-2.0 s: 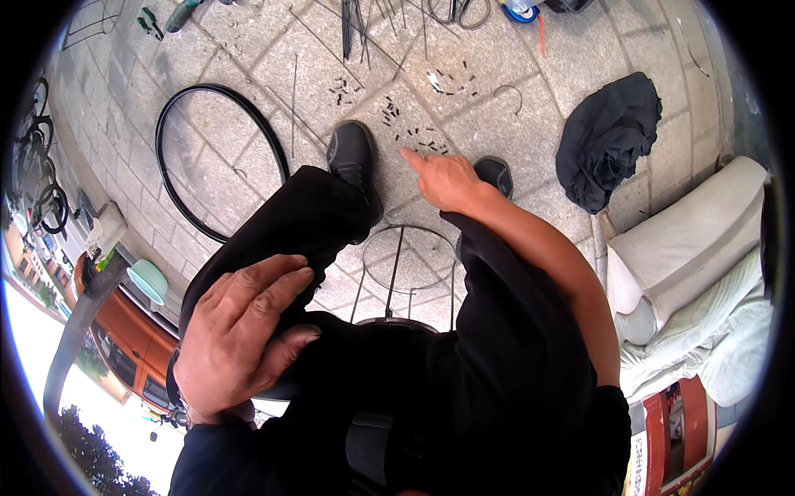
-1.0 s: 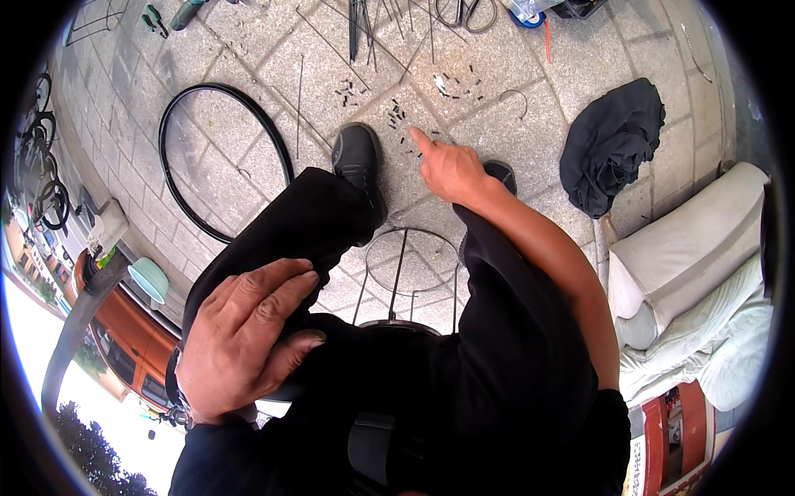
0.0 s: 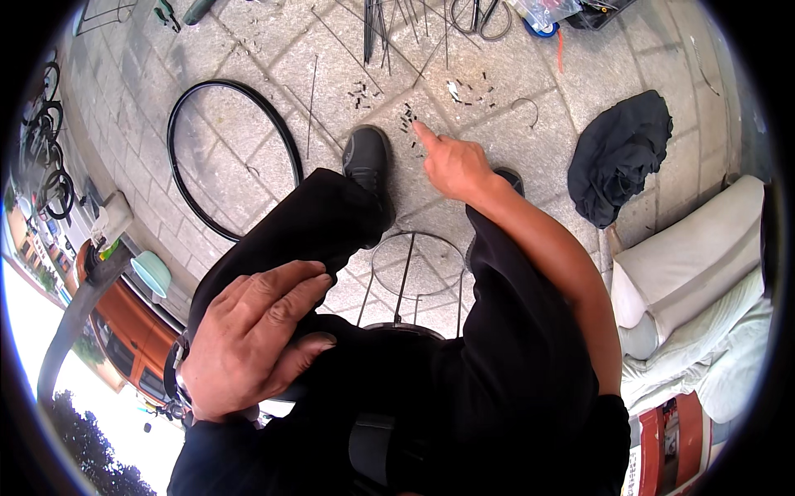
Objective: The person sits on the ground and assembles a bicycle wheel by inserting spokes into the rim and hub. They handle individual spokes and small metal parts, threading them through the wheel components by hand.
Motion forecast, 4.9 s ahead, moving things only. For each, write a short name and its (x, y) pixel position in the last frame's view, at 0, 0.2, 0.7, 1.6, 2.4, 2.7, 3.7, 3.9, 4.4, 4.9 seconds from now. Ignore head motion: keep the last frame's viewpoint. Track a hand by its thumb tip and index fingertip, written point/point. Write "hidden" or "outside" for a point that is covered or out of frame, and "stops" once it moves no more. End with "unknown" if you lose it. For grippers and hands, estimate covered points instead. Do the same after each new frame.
left hand: (328, 343)/(323, 281) (328, 343)/(322, 280) (332, 348)/(321, 280) (333, 349)/(322, 281) (333, 346)/(327, 318) (345, 332)/(329, 317) (478, 248)/(500, 219) (460, 308)/(484, 264) (391, 273)/(392, 258) (362, 303)/(363, 278)
right hand: (432, 158)/(421, 121) (428, 159)/(415, 120) (419, 169)/(402, 131) (415, 170)/(398, 127) (423, 169)/(433, 165) (492, 164)/(490, 165) (709, 181)/(691, 182) (472, 212)/(483, 212) (444, 264)/(451, 254) (410, 309)/(412, 295)

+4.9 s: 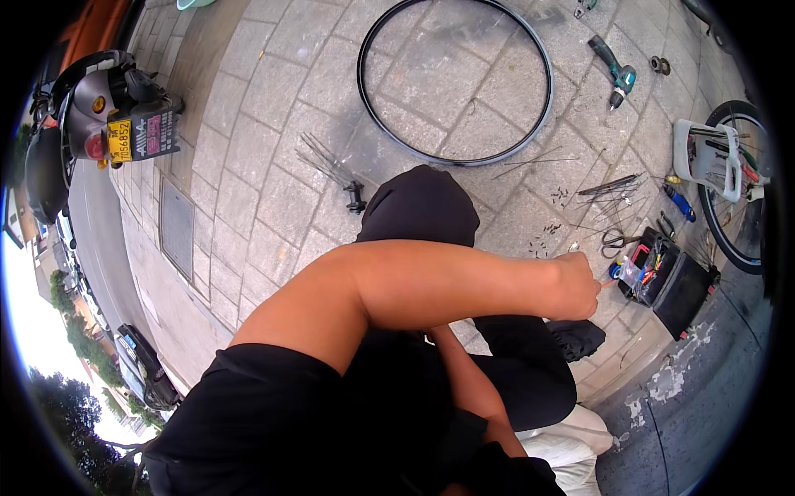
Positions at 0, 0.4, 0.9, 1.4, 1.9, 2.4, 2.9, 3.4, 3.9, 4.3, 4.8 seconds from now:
left hand: (561, 305)/(573, 297) (552, 284)/(559, 278) (612, 273)/(582, 242) (636, 242)/(667, 222) (565, 238)/(593, 211) (521, 247)/(545, 228) (521, 250)/(545, 233) (519, 253)/(545, 233) (517, 254)/(548, 237) (521, 269)/(554, 254) (519, 238)/(543, 217)
right hand: (407, 298)/(411, 289) (420, 294)/(429, 280) (426, 290)/(433, 293) (430, 295)/(436, 296) (593, 325)/(590, 330) (599, 333)/(598, 336) (598, 337)/(593, 337) (590, 334)/(586, 333) (590, 326)/(586, 331) (581, 327)/(582, 324) (578, 318)/(581, 315)

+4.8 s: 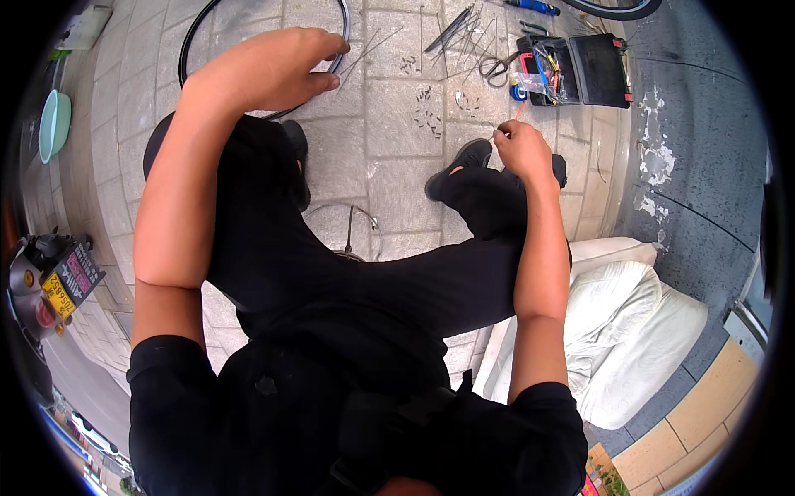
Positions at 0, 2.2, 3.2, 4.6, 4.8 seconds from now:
black wheel hub with spokes: (162, 231) (162, 231) (164, 213) (64, 261) (77, 239)
left hand: (329, 75)/(340, 47) (242, 187)/(247, 190) (199, 197)/(204, 190) (145, 104)/(159, 82) (164, 108)/(180, 96)
right hand: (500, 134)/(503, 134) (546, 177)/(561, 180) (355, 62)/(371, 57) (147, 109)/(161, 129) (162, 102)/(177, 124)

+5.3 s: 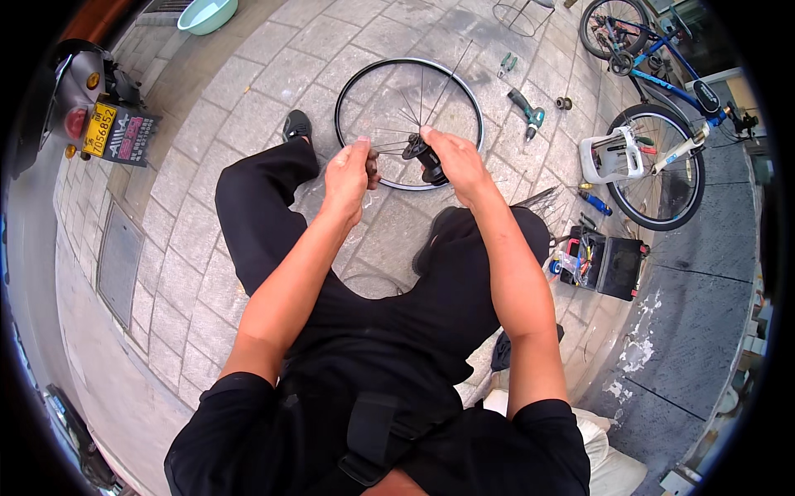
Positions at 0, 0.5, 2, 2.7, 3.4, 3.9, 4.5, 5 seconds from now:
black bicycle wheel rim: (410, 124) (410, 124) (409, 128) (421, 107) (385, 122) (345, 177) (346, 121) (340, 118)
black wheel hub with spokes: (425, 157) (434, 181) (476, 136) (490, 132) (477, 177) (450, 177) (414, 135) (402, 141)
left hand: (369, 138)/(377, 155) (451, 119)/(443, 115) (342, 127)/(327, 126) (366, 86)/(357, 79) (383, 190)/(379, 173) (335, 119)/(342, 128) (326, 93)/(351, 113) (319, 88)/(345, 104)
right hand: (427, 129)/(416, 147) (438, 145)/(426, 174) (545, 105)/(545, 102) (542, 106)/(542, 100) (500, 117)/(500, 103) (457, 124)/(454, 111) (410, 99)/(404, 90) (402, 99)/(397, 90)

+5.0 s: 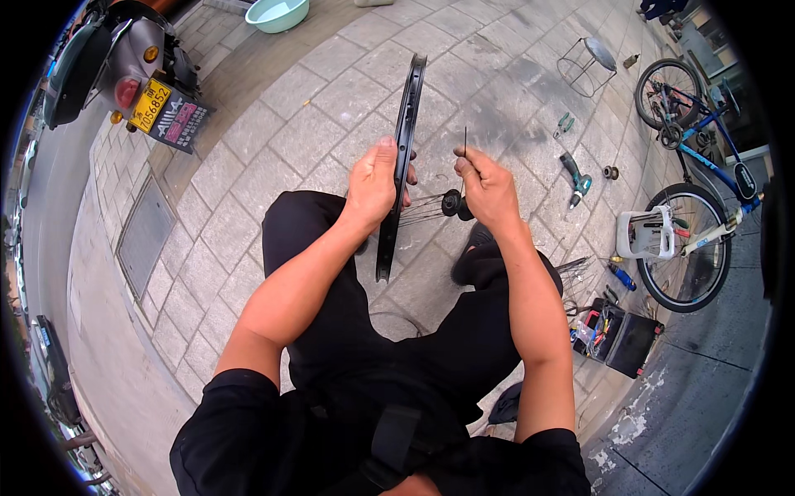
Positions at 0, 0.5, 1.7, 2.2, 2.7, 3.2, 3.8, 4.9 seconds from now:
black wheel hub with spokes: (457, 205) (458, 210) (432, 220) (428, 218) (422, 218) (419, 213) (418, 209) (421, 200)
left hand: (388, 139)/(409, 158) (397, 147)/(417, 166) (402, 155)/(415, 178) (399, 154)/(412, 175) (396, 152)/(407, 168) (397, 155)/(410, 174) (400, 157)/(413, 178) (381, 140)/(398, 152)
right hand: (465, 163)/(461, 152) (462, 171)/(459, 159) (434, 195)/(429, 183) (429, 191)/(426, 181) (424, 191)/(418, 180) (424, 190)/(416, 178) (422, 189)/(416, 178) (445, 190)/(445, 185)

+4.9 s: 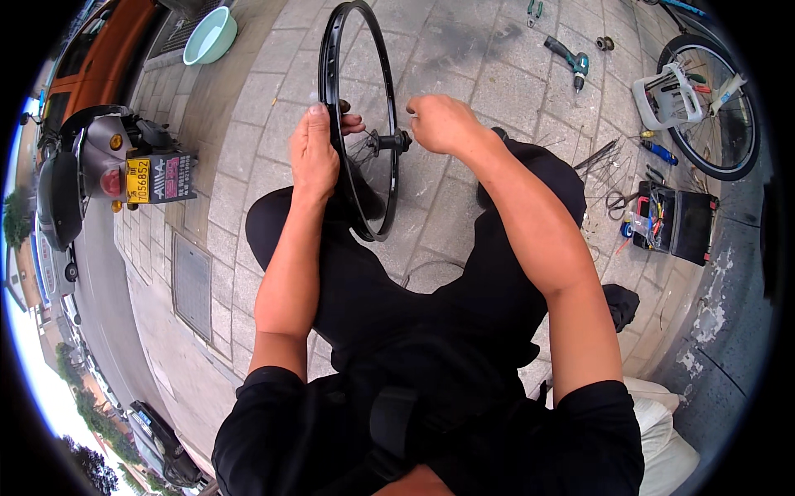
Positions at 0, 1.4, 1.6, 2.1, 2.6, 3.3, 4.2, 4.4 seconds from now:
black bicycle wheel rim: (359, 120) (366, 96) (365, 93) (372, 74) (392, 107) (387, 130) stops
black wheel hub with spokes: (389, 143) (401, 123) (400, 124) (417, 93) (411, 129) (370, 148) stops
small metal spoke nipple: hidden hidden hidden hidden (525, 65) (413, 85) stops
left hand: (316, 105)/(346, 107) (266, 102)/(293, 97) (267, 102)/(294, 97) (304, 95)/(336, 99) (384, 93)/(405, 108) (402, 88)/(416, 105) (409, 87)/(425, 105) (411, 87)/(426, 104)
right hand: (418, 121)/(418, 116) (560, 181)/(560, 182) (556, 179)/(558, 181) (556, 172)/(561, 176) (531, 64)/(524, 58) (426, 88)/(417, 77) (433, 85)/(422, 79) (425, 88)/(422, 82)

